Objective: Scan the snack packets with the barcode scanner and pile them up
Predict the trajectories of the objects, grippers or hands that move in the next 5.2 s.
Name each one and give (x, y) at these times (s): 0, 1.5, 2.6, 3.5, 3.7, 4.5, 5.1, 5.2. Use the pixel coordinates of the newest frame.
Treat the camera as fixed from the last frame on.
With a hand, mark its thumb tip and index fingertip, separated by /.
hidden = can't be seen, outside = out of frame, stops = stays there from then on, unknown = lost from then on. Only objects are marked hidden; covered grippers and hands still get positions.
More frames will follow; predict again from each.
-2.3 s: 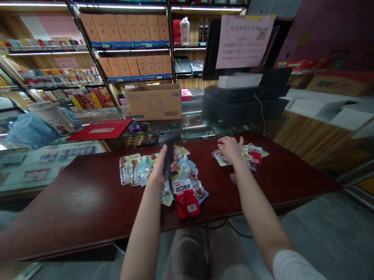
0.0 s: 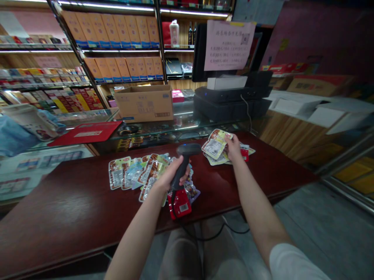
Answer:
black barcode scanner: (183, 161) (165, 153) (166, 153) (180, 157) (179, 157) (173, 155) (167, 153) (166, 153)
yellow-green snack packet: (216, 144) (230, 153) stops
blue and purple spouted pouch: (180, 169) (180, 169) (186, 163) (209, 142) (209, 142) (215, 150) stops
left hand: (183, 156)/(189, 163) (164, 145)/(171, 154) (166, 148)/(172, 154) (180, 154)/(185, 160) (180, 154)/(185, 160) (172, 149)/(179, 155) (165, 146)/(173, 153) (164, 146)/(172, 152)
right hand: (224, 138)/(227, 136) (192, 157)/(192, 152) (190, 170)/(191, 156) (209, 143)/(215, 134) (209, 143)/(215, 134) (220, 144)/(223, 136) (206, 152)/(204, 148) (205, 151)/(201, 147)

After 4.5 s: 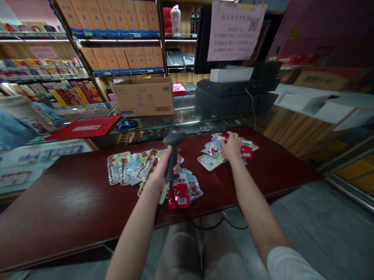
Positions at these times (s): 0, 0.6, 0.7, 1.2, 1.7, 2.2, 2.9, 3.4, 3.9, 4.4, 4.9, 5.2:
black barcode scanner: (173, 150) (167, 149) (165, 148) (153, 144) (144, 155) (165, 151) (193, 155) (191, 154) (171, 143) stops
yellow-green snack packet: hidden hidden hidden hidden (163, 177) (200, 141) (216, 135) (214, 139) (212, 147) (229, 147) stops
red and white snack packet: (179, 192) (179, 192) (179, 192) (179, 192) (179, 192) (179, 192) (179, 192) (179, 192) (179, 192) (179, 192) (194, 164) (198, 151)
left hand: (172, 144)/(180, 150) (165, 141)/(173, 148) (164, 141)/(173, 148) (149, 138)/(162, 145) (138, 147)/(152, 153) (164, 143)/(172, 148) (196, 149)/(198, 156) (193, 148)/(196, 155) (169, 137)/(176, 143) stops
right hand: (223, 139)/(226, 132) (208, 148)/(205, 144) (206, 146)/(203, 143) (175, 164)/(175, 162) (169, 169)/(174, 165) (207, 135)/(208, 134) (223, 132)/(223, 132) (221, 134)/(222, 132) (214, 144)/(212, 139) (201, 153)/(198, 151) (196, 167)/(198, 161) (202, 146)/(205, 144)

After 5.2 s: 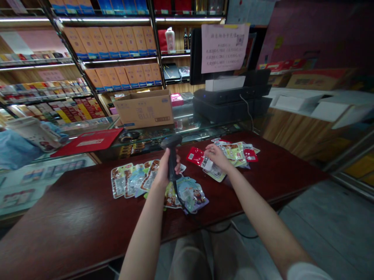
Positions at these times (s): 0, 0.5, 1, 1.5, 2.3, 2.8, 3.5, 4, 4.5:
black barcode scanner: (172, 153) (181, 158) (191, 164) (195, 167) (168, 154) (158, 155) (156, 165) (183, 159) (197, 167)
red and white snack packet: (200, 159) (215, 146) (217, 153) (219, 153) (219, 150) (220, 149) (220, 149) hidden hidden
blue and purple spouted pouch: (193, 194) (193, 194) (193, 194) (193, 194) (193, 194) (193, 194) (197, 169) (216, 148) (218, 154)
left hand: (170, 147)/(177, 151) (181, 152)/(187, 158) (191, 159)/(196, 164) (195, 161)/(200, 169) (166, 146)/(173, 152) (155, 147)/(163, 153) (152, 160)/(163, 163) (186, 150)/(192, 157) (197, 161)/(201, 169)
right hand: (203, 153)/(206, 150) (220, 143)/(222, 140) (219, 142)/(220, 141) (219, 142)/(220, 142) (217, 150)/(215, 146) (197, 166)/(196, 159) (194, 165)/(202, 155) (219, 141)/(221, 140) (221, 146)/(221, 145)

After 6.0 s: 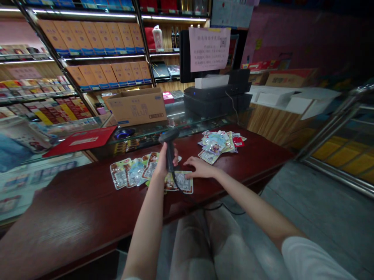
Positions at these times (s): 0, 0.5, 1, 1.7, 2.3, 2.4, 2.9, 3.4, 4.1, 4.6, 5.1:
black barcode scanner: (169, 147) (169, 147) (182, 151) (184, 154) (185, 153) (176, 151) (144, 155) (144, 157) (130, 160) (128, 163) (148, 161)
yellow-green snack packet: (180, 182) (189, 154) (209, 132) (211, 134) (211, 134) (213, 135) (210, 143) stops
yellow-green snack packet: (152, 166) (152, 166) (152, 166) (152, 166) (152, 166) (152, 166) (152, 166) (160, 167) (171, 160) (176, 157) (186, 148)
left hand: (167, 140)/(175, 146) (166, 140)/(174, 146) (181, 145)/(188, 151) (184, 148)/(189, 155) (186, 149)/(189, 155) (176, 145)/(180, 152) (140, 148)/(150, 155) (140, 149)/(148, 158) (129, 150)/(135, 156) (130, 156)/(131, 160) (150, 156)/(148, 159)
right hand: (185, 177)/(182, 166) (195, 159)/(196, 149) (210, 142)/(213, 132) (212, 139)/(215, 132) (213, 137)/(213, 132) (215, 137)/(215, 133) (211, 143)/(217, 134) (160, 171)/(166, 160) (172, 163)/(176, 151) (175, 158)/(179, 146) (186, 148)/(187, 142)

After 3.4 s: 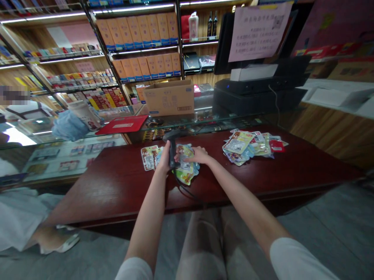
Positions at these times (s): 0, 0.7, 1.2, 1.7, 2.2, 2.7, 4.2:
black barcode scanner: (172, 145) (159, 146) (156, 149) (173, 151) (201, 142) (212, 151) (186, 145)
yellow-green snack packet: (185, 158) (197, 152) (203, 150) (218, 141) (243, 126) (249, 127) (251, 130)
left hand: (169, 137)/(175, 147) (159, 138)/(163, 144) (159, 144)/(159, 147) (176, 146)/(174, 149) (207, 139)/(204, 146) (220, 148)/(215, 153) (187, 143)/(189, 153)
right hand: (183, 162)/(189, 153) (196, 156)/(200, 145) (198, 152)/(204, 141) (212, 143)/(214, 138) (239, 130)/(241, 124) (245, 132)/(247, 128) (249, 134)/(263, 127)

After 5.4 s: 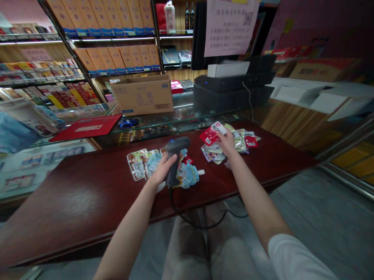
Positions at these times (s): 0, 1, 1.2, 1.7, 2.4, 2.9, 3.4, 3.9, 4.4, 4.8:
red and white snack packet: (212, 134) (214, 139) (214, 141) (213, 145) (218, 141) (220, 144) (220, 144) (220, 144) (220, 144) hidden
red and white snack packet: (188, 161) (188, 161) (188, 161) (188, 161) (188, 161) (189, 158) (191, 156) (202, 146) (203, 142) (207, 137)
blue and green spouted pouch: (172, 155) (172, 155) (172, 155) (172, 155) (172, 155) (172, 155) (172, 155) (186, 147) (188, 147) (193, 148)
right hand: (215, 132)/(217, 128) (217, 134)/(221, 126) (218, 137)/(220, 129) (206, 149)/(210, 140) (214, 144)/(215, 136) (188, 160)/(189, 155) (188, 161)/(191, 153) (202, 149)/(202, 145) (205, 146)/(200, 139) (207, 141)/(207, 137)

